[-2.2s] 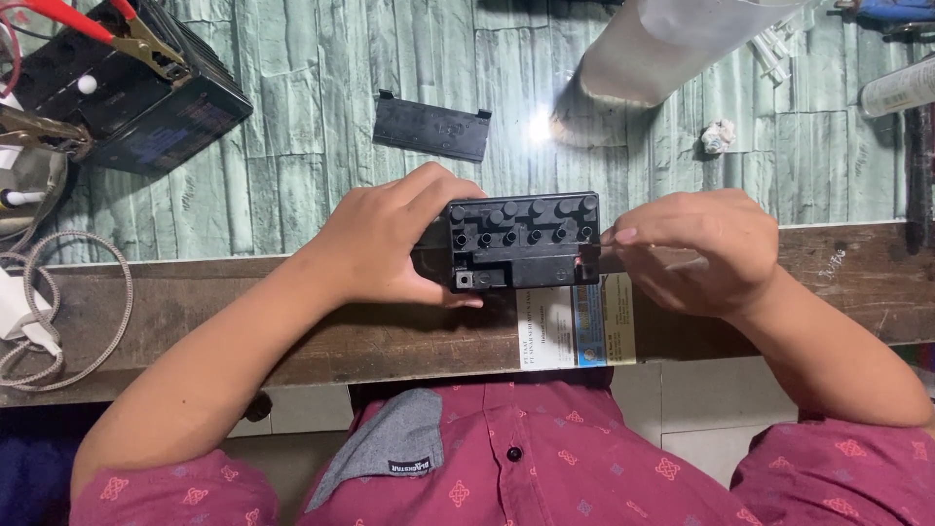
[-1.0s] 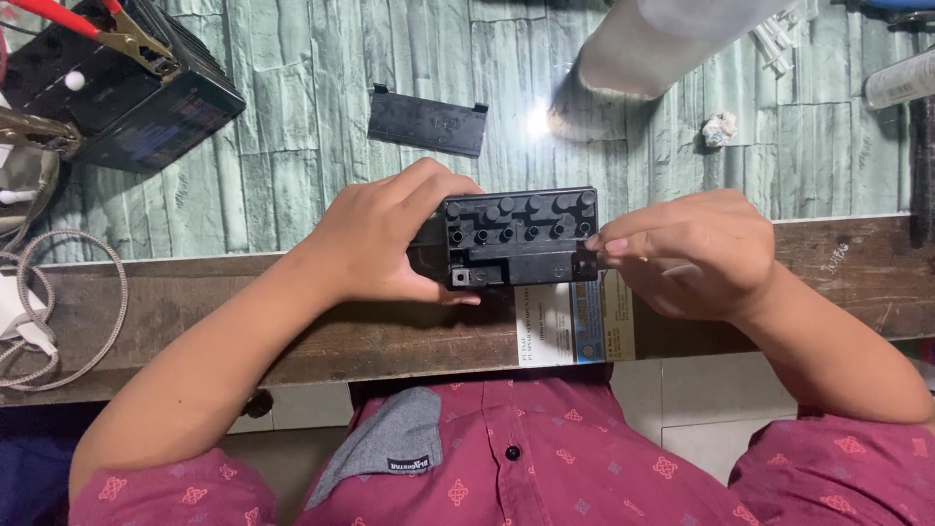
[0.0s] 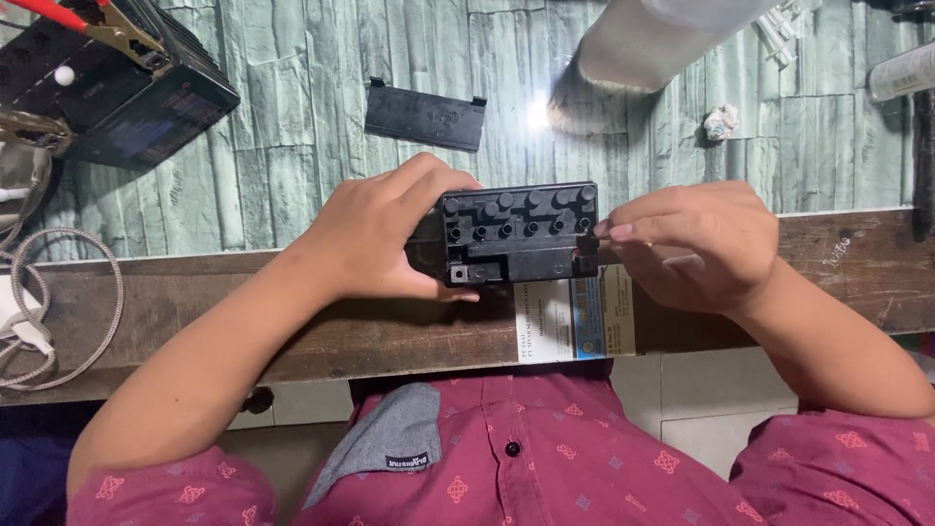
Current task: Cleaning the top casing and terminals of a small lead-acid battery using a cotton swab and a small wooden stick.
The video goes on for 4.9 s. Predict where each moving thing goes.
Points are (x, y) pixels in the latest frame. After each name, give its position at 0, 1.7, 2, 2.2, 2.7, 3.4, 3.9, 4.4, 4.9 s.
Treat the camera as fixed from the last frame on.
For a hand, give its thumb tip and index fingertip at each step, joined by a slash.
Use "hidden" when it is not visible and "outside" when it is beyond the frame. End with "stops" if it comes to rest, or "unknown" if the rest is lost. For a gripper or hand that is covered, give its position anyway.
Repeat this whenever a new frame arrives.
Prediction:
thin wooden stick: (608, 243) hidden hidden hidden (737, 106) (685, 126) (572, 124) (433, 122) (489, 156)
crumpled white tissue wad: (720, 123) hidden hidden hidden (712, 126) (627, 144) (459, 152) (418, 140) (430, 161)
left hand: (446, 289)/(471, 188) (465, 310)/(471, 183) (463, 319)/(473, 185) (466, 315)/(472, 186) (455, 327)/(471, 187) (408, 187)/(463, 169) (433, 164)/(447, 127) (414, 157)/(427, 124) (422, 170)/(423, 167)

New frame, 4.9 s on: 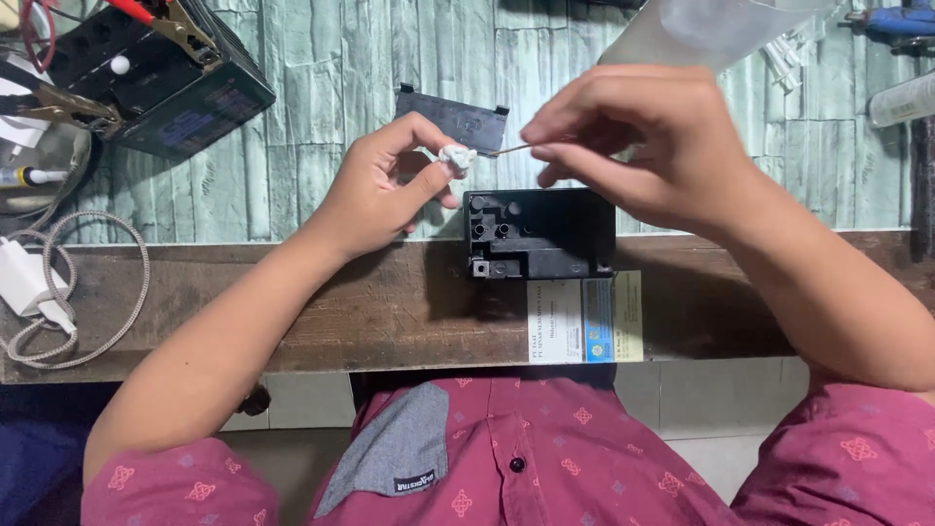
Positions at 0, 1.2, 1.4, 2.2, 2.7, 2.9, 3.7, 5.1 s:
thin wooden stick: (523, 148) hidden hidden (636, 240) (637, 241) (634, 238) (624, 240) (616, 244)
crumpled white tissue wad: (457, 158) (736, 175) stops
left hand: (452, 163)/(453, 161) (742, 207)/(753, 172) (629, 160)/(637, 127) (531, 286)/(520, 173) (532, 286)/(524, 173) (532, 286)/(522, 172) (529, 288)/(525, 177) (527, 291)/(523, 186)

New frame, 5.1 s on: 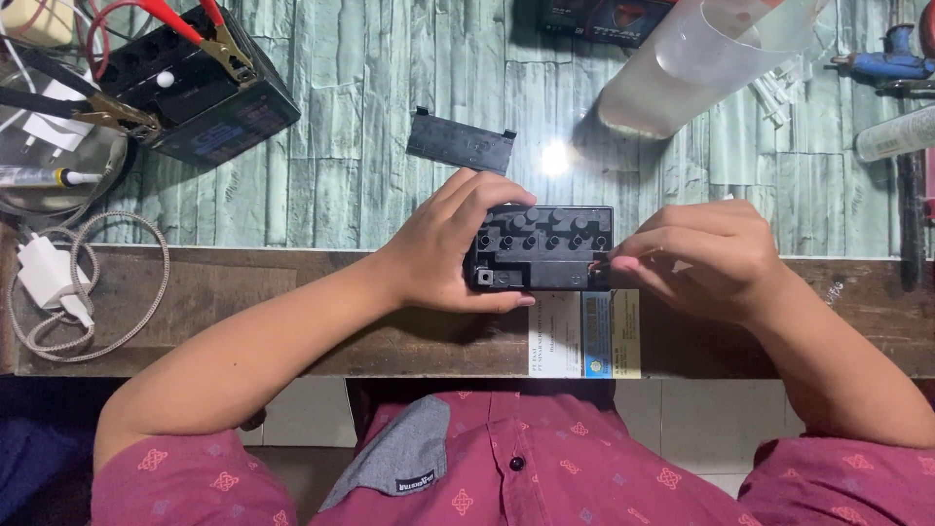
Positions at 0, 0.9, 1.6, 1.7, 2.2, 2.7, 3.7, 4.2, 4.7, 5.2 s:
thin wooden stick: (614, 260) (623, 260) (618, 262) (616, 264) (613, 253) (613, 258) (613, 260) (645, 223) (639, 243) (630, 246)
right hand: (614, 259)/(630, 253) (629, 259)/(638, 252) (609, 268)/(622, 255) (605, 271)/(620, 262) (611, 264)/(624, 248) (619, 260)/(637, 253) (615, 260)/(626, 251) (670, 195)/(661, 221) (638, 237)/(636, 242) (620, 258)/(622, 245)

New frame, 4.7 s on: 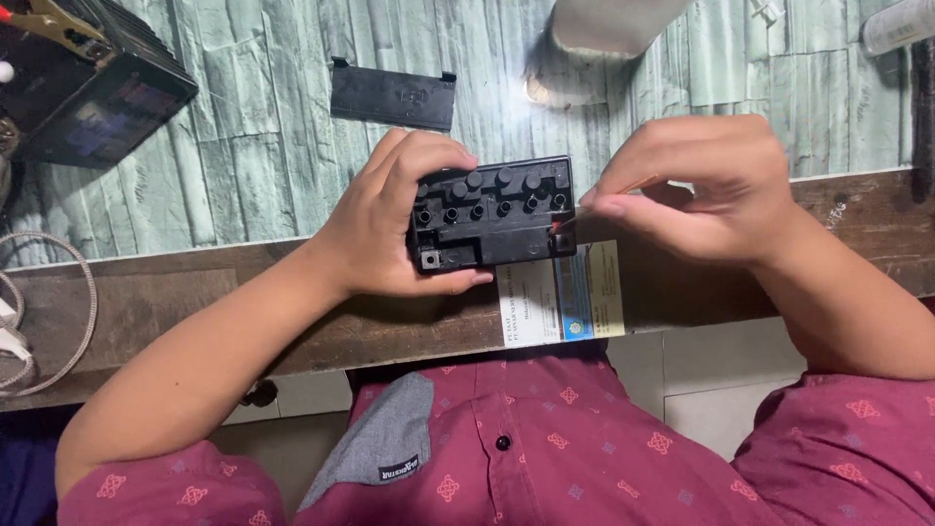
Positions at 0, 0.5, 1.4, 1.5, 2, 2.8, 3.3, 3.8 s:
small black lead-acid battery: (494, 215) (495, 215) (493, 218) (493, 218) (494, 217) (493, 217) (495, 217) (484, 195)
thin wooden stick: (602, 202) (593, 206) (584, 247) (580, 257) (582, 256) (595, 236) (598, 243) (617, 121)
left hand: (488, 281)/(466, 165) (490, 279)/(467, 165) (489, 282)/(465, 167) (489, 280)/(464, 167) (489, 281)/(466, 168) (489, 281)/(467, 168) (488, 282)/(464, 165) (465, 249)/(427, 103)
right hand: (600, 195)/(599, 201) (582, 222)/(583, 206) (562, 249)/(554, 237) (560, 260)/(552, 249) (559, 264)/(557, 252) (565, 247)/(562, 234) (574, 253)/(564, 247) (605, 128)/(608, 120)

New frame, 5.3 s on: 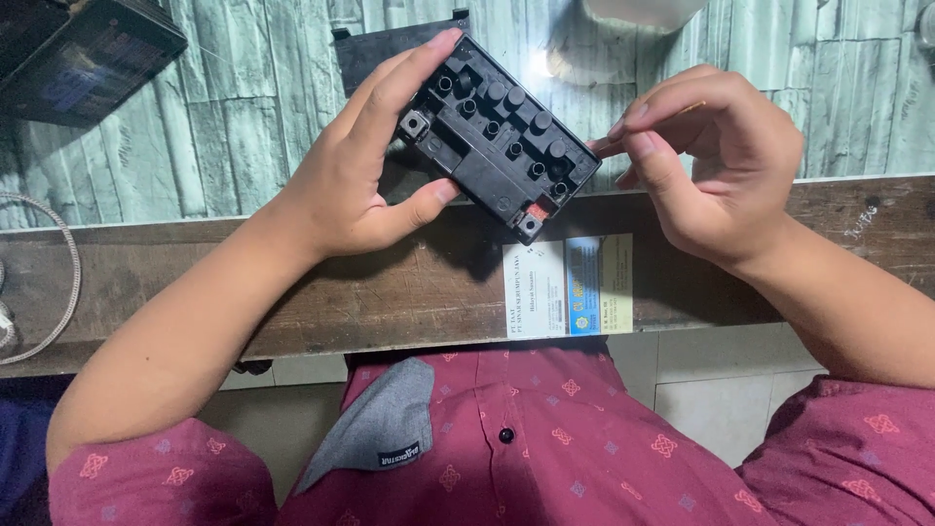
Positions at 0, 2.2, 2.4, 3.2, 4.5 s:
small black lead-acid battery: (497, 139) (506, 135) (506, 135) (485, 161) (459, 153)
thin wooden stick: (650, 123) (641, 123) (637, 120) (627, 132) (573, 172)
right hand: (638, 127)/(643, 121) (642, 124)/(643, 116) (641, 123)/(646, 115) (645, 126)/(640, 124) (589, 163)/(604, 145)

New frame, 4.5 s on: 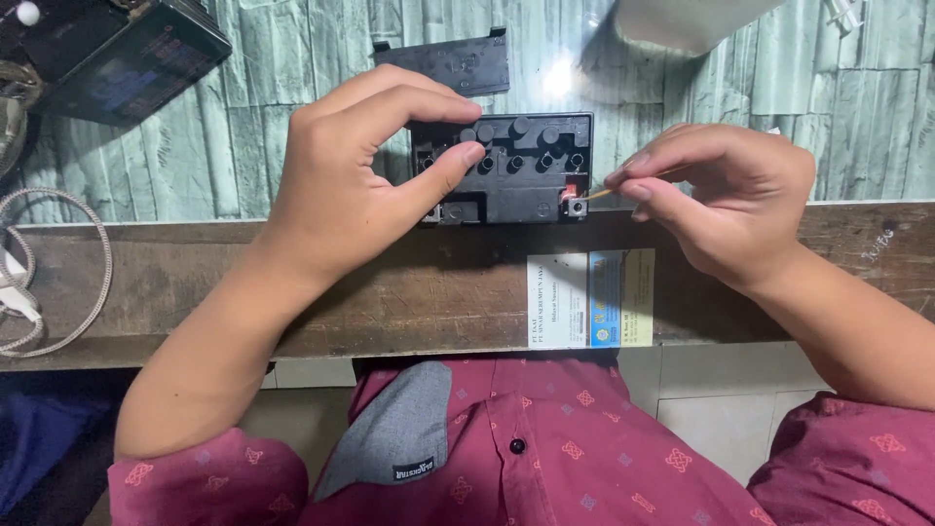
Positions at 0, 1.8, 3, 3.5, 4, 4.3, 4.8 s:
thin wooden stick: (608, 191) (595, 194) (602, 180) (606, 186) (600, 184) (600, 174) hidden
left hand: (479, 141)/(474, 119) (476, 36)/(482, 24) unknown
right hand: (623, 183)/(639, 166) (600, 200)/(604, 191) (606, 183)/(608, 182) (609, 190)/(613, 185) (605, 187)/(609, 182) (604, 178)/(606, 176) (677, 159)/(669, 165)

